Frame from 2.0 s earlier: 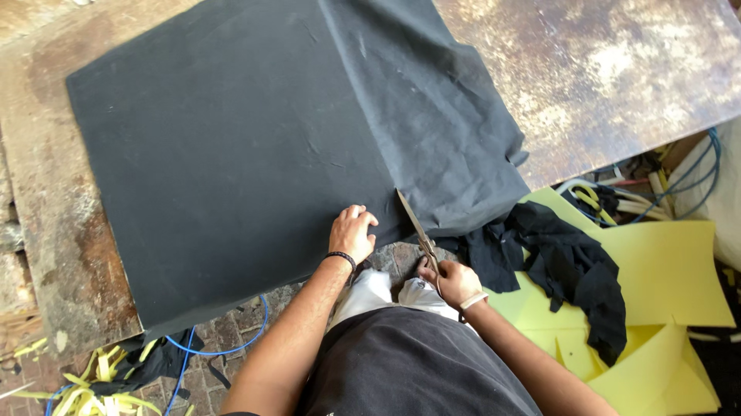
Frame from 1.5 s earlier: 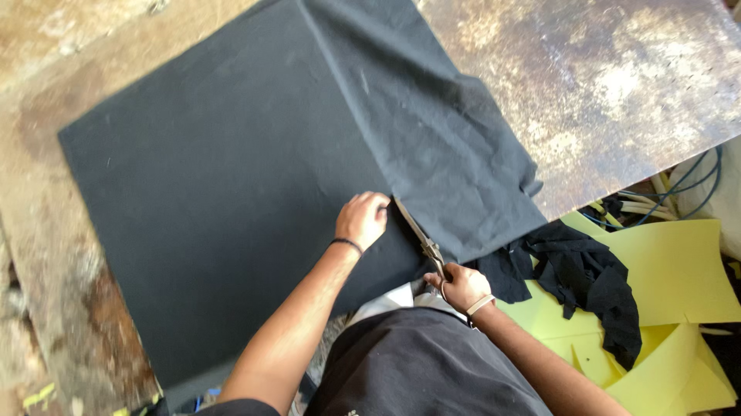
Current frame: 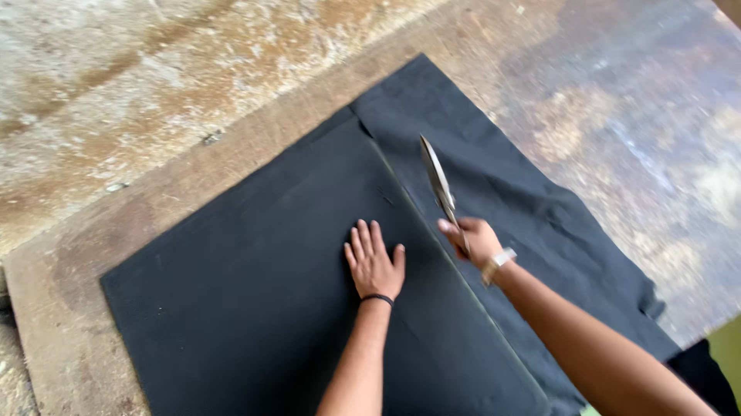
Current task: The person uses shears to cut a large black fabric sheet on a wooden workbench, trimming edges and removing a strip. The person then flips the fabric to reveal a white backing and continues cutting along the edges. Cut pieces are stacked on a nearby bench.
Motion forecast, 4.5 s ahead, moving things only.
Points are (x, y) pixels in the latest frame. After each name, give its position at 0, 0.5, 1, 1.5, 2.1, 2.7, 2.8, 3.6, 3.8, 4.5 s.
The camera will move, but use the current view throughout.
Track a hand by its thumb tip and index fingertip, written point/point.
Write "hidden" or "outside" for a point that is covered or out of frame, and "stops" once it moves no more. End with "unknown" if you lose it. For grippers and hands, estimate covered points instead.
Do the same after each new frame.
large metal shears: (446, 201) (604, 412) outside (564, 412) (642, 351) (537, 352) (501, 362) outside outside outside
wide black fabric offcut: (515, 220) (515, 220) (475, 247) (494, 247) (483, 227) (395, 255) (363, 267) (307, 402) (300, 413) outside
left hand: (399, 245)/(371, 221) (551, 393)/(565, 369) (556, 392)/(551, 387) (589, 398)/(583, 391) (567, 359)/(559, 356) (356, 380)/(340, 366) outside/(307, 414) outside outside outside
right hand: (440, 223)/(454, 244) outside outside outside (616, 357)/(608, 376) (537, 384)/(544, 395) (510, 401)/(517, 406) outside outside outside

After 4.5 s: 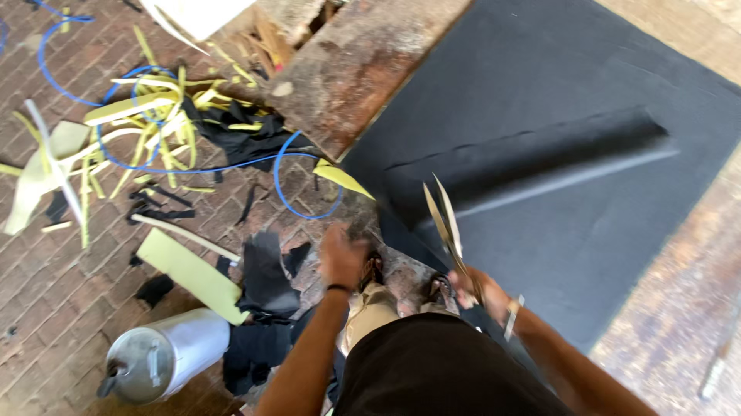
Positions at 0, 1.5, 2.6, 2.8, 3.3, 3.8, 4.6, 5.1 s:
large metal shears: (453, 247) (533, 297) (520, 266) (553, 292) (501, 267) (479, 262) (520, 268) (515, 252)
wide black fabric offcut: (533, 162) (528, 185) (520, 193) (520, 190) (515, 211) (500, 203) (513, 211) (522, 206)
left hand: (360, 245)/(346, 230) (470, 249)/(472, 241) (463, 271)/(450, 255) (485, 249)/(493, 238) (465, 272)/(472, 268) (408, 287)/(395, 283) (474, 265)/(484, 263) (407, 276)/(404, 261)
right hand: (453, 274)/(449, 279) (538, 326)/(532, 328) (529, 296)/(522, 300) (557, 319)/(555, 324) (504, 296)/(510, 306) (489, 292)/(492, 298) (521, 293)/(528, 302) (520, 285)/(525, 295)

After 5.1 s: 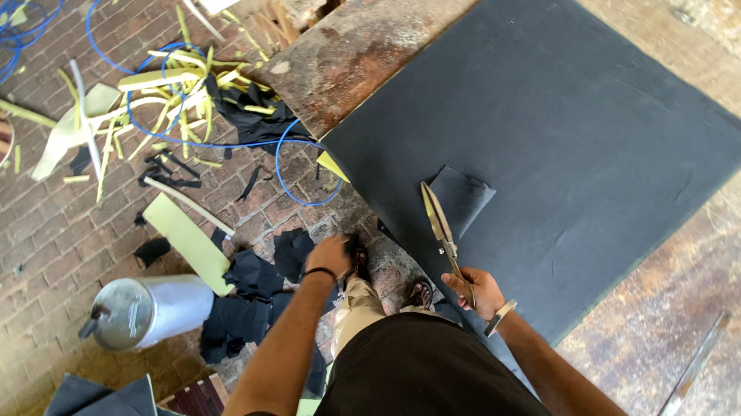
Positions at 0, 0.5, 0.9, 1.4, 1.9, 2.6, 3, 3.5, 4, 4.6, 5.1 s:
large metal shears: (447, 244) (554, 307) (556, 340) (542, 385) outside outside outside (515, 377) (486, 349) (439, 315) (450, 322)
wide black fabric offcut: (461, 200) (450, 187) (282, 239) hidden hidden hidden hidden hidden hidden hidden hidden
long black fabric strip: (480, 333) (480, 333) (480, 333) (480, 333) outside outside outside outside (433, 346) (413, 337) (418, 349)
left hand: (345, 252)/(348, 239) (451, 233)/(449, 211) (328, 234)/(319, 224) (392, 323)/(396, 315) (528, 383)/(524, 366) (536, 406)/(533, 383) (535, 414)/(536, 394) (507, 414)/(513, 398) (427, 287)/(424, 293) (420, 284)/(416, 290) (426, 289)/(415, 284)
right hand: (443, 276)/(450, 288) (520, 323)/(516, 338) (519, 353)/(515, 364) (520, 395)/(520, 408) outside outside (558, 409)/outside (510, 384)/(521, 391) (497, 368)/(498, 371) (447, 331)/(462, 340) (462, 334)/(475, 345)

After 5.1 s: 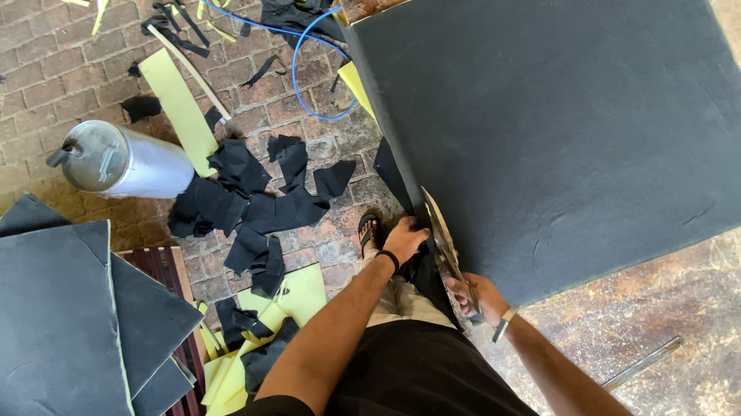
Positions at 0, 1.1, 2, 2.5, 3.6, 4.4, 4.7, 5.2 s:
large metal shears: (450, 259) (422, 194) (384, 101) (503, 139) (481, 157) stops
long black fabric strip: (423, 266) (417, 251) (401, 237) (360, 206) (220, 139) (280, 213) (269, 248) (252, 167)
left hand: (425, 230)/(415, 223) (408, 236)/(404, 237) (382, 277)/(377, 279) (298, 234)/(299, 233) (115, 65)/(111, 65) (245, 194)/(259, 191) (262, 232)/(278, 225) (222, 125)/(220, 109)
right hand: (449, 279)/(455, 293) (420, 217)/(436, 234) (380, 120)/(398, 134) (485, 164)/(492, 180) (346, 130)/(351, 130) (314, 295)/(323, 280) (241, 269)/(254, 259) (292, 275)/(297, 269)

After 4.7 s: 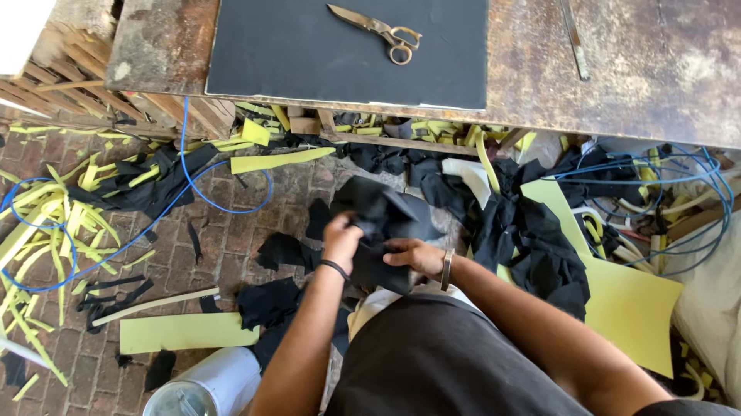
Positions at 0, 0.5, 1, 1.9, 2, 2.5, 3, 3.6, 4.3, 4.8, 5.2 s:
long black fabric strip: (380, 225) (300, 208) (244, 170) (314, 158) (334, 156) (494, 165) (458, 206) (409, 219) (395, 167) hidden hidden
left hand: (362, 226)/(361, 213) (252, 211)/(237, 206) (214, 167)/(200, 161) (299, 146)/(295, 137) (325, 147)/(324, 135) (494, 175)/(506, 148) (429, 224)/(429, 215) (390, 234)/(393, 220) (360, 295)/(353, 288) (325, 224)/(326, 221) (342, 150)/(343, 149)
right hand: (389, 253)/(383, 249) (412, 215)/(407, 216) (414, 163)/(413, 167) (462, 147)/(458, 152) (468, 161)/(468, 161) (468, 196)/(469, 179) (459, 231)/(448, 221) (482, 223)/(469, 228) (412, 181)/(422, 173) (405, 212)/(400, 208) (416, 98)/(419, 91)

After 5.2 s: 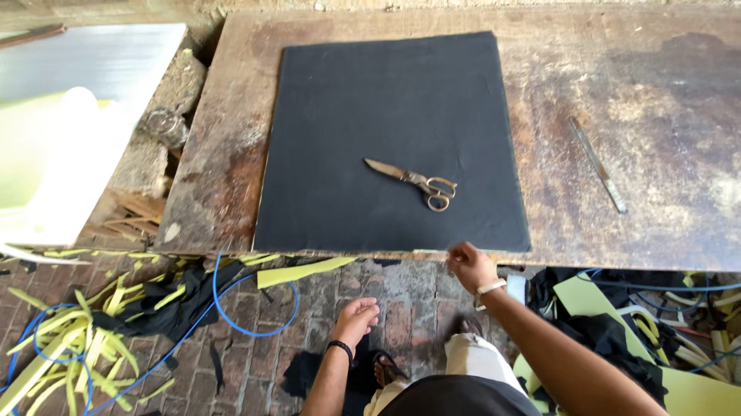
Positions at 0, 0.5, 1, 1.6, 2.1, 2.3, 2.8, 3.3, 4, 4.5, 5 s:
large metal shears: (415, 179) (420, 160) (534, 121) (568, 133) stops
square black fabric-covered panel: (390, 139) (390, 139) (390, 139) (386, 131) (420, 118) (460, 100) (393, 118) (381, 137) (425, 121) (397, 124) (388, 144)
left hand: (375, 308)/(375, 304) (401, 231)/(375, 233) (394, 221)/(360, 232) (389, 229)/(376, 240) (375, 192)/(368, 200) (362, 153)/(358, 155) (340, 175)/(345, 174) (354, 214)/(356, 214) (386, 192)/(395, 199) (348, 199)/(345, 194) (297, 207)/(279, 195)
right hand: (450, 260)/(452, 251) (438, 184)/(440, 163) (529, 149)/(547, 143) (486, 128)/(495, 134) (525, 93)/(533, 99) (550, 84)/(559, 91) (388, 179)/(388, 189) (479, 203)/(477, 209) (420, 209)/(430, 216) (483, 166)/(476, 175) (395, 232)/(399, 242)

